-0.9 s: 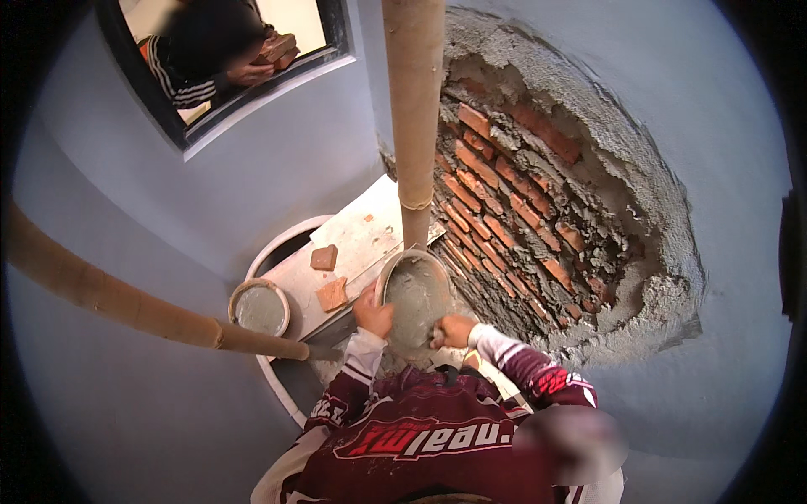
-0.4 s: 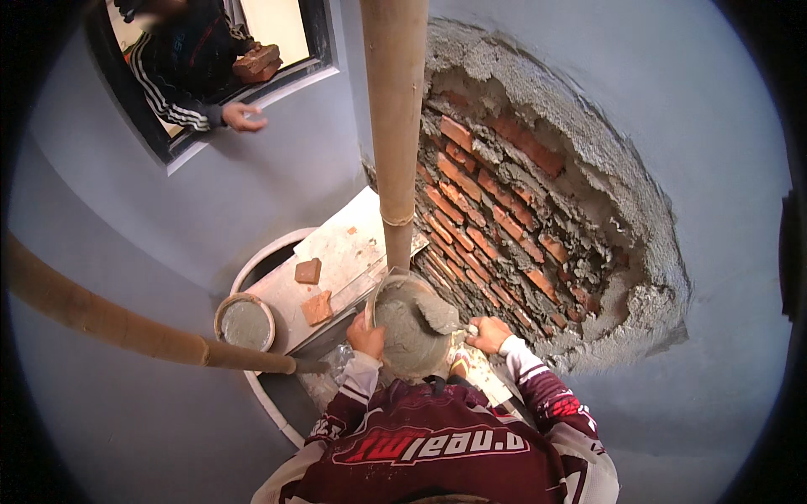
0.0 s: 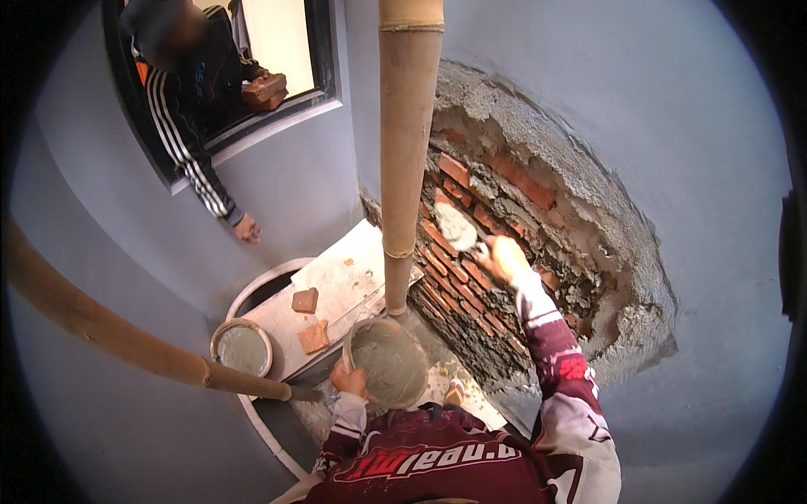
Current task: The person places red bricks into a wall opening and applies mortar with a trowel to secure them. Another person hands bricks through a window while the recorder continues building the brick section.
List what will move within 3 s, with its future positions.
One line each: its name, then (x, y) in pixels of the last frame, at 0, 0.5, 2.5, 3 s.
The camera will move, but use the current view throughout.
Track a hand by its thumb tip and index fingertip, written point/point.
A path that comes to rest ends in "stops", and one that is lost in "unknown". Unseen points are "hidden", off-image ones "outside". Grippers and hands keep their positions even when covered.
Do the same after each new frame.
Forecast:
round mortar bucket: (385, 363) (334, 397) (371, 357) (384, 361)
metal masonry trowel: (460, 232) (454, 181) (388, 383) (434, 340)
left hand: (358, 369)/(353, 355) (314, 409)/(307, 401) (343, 367)/(335, 348) (355, 368)/(348, 353)
right hand: (477, 259)/(484, 249) (471, 203)/(477, 206) (399, 382)/(402, 373) (457, 361)/(460, 352)

